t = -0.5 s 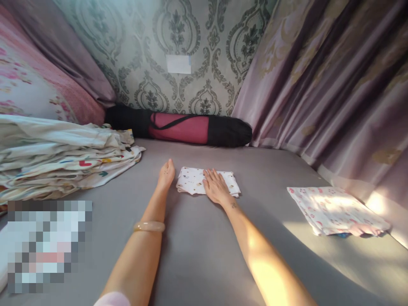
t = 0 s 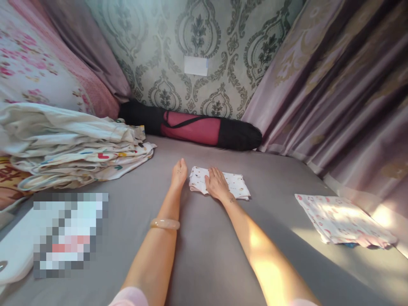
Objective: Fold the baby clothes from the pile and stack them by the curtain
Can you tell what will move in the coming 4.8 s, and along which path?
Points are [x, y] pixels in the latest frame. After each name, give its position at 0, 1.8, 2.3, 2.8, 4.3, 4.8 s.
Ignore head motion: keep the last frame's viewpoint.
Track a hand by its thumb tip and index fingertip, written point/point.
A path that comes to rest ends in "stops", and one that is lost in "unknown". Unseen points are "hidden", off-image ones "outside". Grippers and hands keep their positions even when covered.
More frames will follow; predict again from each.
folded white baby garment with small colorful prints: [219, 184] [218, 184] [231, 187] [302, 217] [366, 226] [347, 220]
left hand: [182, 159]/[187, 164] [193, 176]/[188, 180] unknown
right hand: [206, 176]/[209, 168] [240, 185]/[240, 185] [245, 189]/[246, 189] [317, 217]/[320, 220] unknown

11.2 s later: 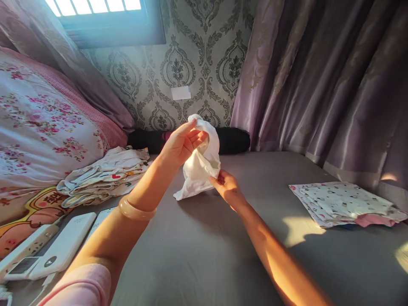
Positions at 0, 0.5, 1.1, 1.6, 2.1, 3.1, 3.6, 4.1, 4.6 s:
white long-sleeved baby shirt with bear print: [201, 163] [210, 178] [222, 185] [229, 190] [224, 191] [211, 169] [214, 176] [220, 164] [218, 163]
left hand: [195, 118]/[198, 122] [185, 141]/[183, 148] [196, 156]/[191, 168] [207, 174]/[207, 167] [200, 167]/[199, 172] [190, 141]/[188, 144] [196, 144]/[195, 147] [198, 136]/[197, 140] [198, 136]/[197, 141]
right hand: [210, 177]/[211, 176] [241, 163]/[237, 150] [252, 165]/[250, 163] [263, 168]/[261, 166] [249, 170]/[246, 169] [244, 148]/[246, 153] [241, 149]/[240, 154] [244, 139]/[243, 144] [247, 139]/[246, 146]

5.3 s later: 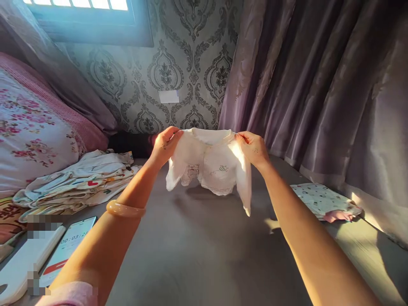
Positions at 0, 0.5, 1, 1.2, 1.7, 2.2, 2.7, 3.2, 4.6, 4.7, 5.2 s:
white long-sleeved baby shirt with bear print: [207, 162] [204, 175] [203, 239] [199, 243] [198, 229] [198, 212] [198, 212] [197, 213] [197, 205] stops
left hand: [183, 133]/[183, 137] [171, 140]/[169, 136] unknown
right hand: [236, 136]/[233, 138] [247, 143]/[246, 136] [235, 175]/[236, 181] [224, 190]/[226, 196] [218, 188]/[219, 188] [214, 177]/[215, 177] [210, 175]/[210, 176] [211, 174]/[211, 174] unknown

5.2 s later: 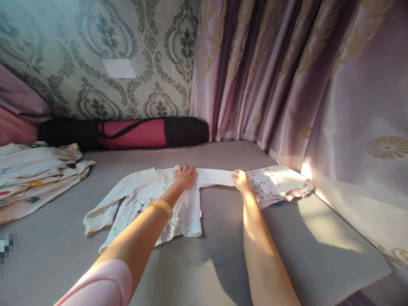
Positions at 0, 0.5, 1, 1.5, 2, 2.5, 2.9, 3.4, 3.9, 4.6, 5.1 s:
white long-sleeved baby shirt with bear print: [157, 199] [158, 200] [157, 202] [157, 202] [157, 202] [159, 202] [160, 202] [156, 202] [162, 202] [164, 201] [166, 201]
left hand: [196, 172]/[195, 168] [196, 173]/[194, 167] [198, 174]/[194, 167] [194, 170]/[191, 164] [103, 193]/[100, 194] [107, 203]/[98, 208] [108, 208]/[99, 210] [82, 197]/[90, 189] [50, 208]/[44, 202] unknown
right hand: [233, 174]/[232, 173] [235, 176]/[235, 173] [204, 179]/[204, 173] [216, 177]/[220, 172] [178, 177]/[181, 170] [174, 170]/[177, 167] [151, 172]/[154, 173] [140, 179]/[150, 170] [140, 179]/[150, 170] [138, 181]/[141, 174] [124, 182]/[136, 172]

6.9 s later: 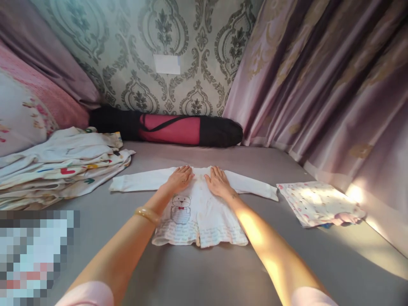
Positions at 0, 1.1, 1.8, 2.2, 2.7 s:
left hand: [192, 176]/[192, 170] [215, 242]/[214, 242] [210, 241]/[214, 243] [211, 232]/[210, 229] [161, 205]/[160, 204]
right hand: [207, 176]/[213, 168] [241, 247]/[241, 232] [257, 240]/[239, 225] [250, 237]/[251, 247] [209, 206]/[209, 190]

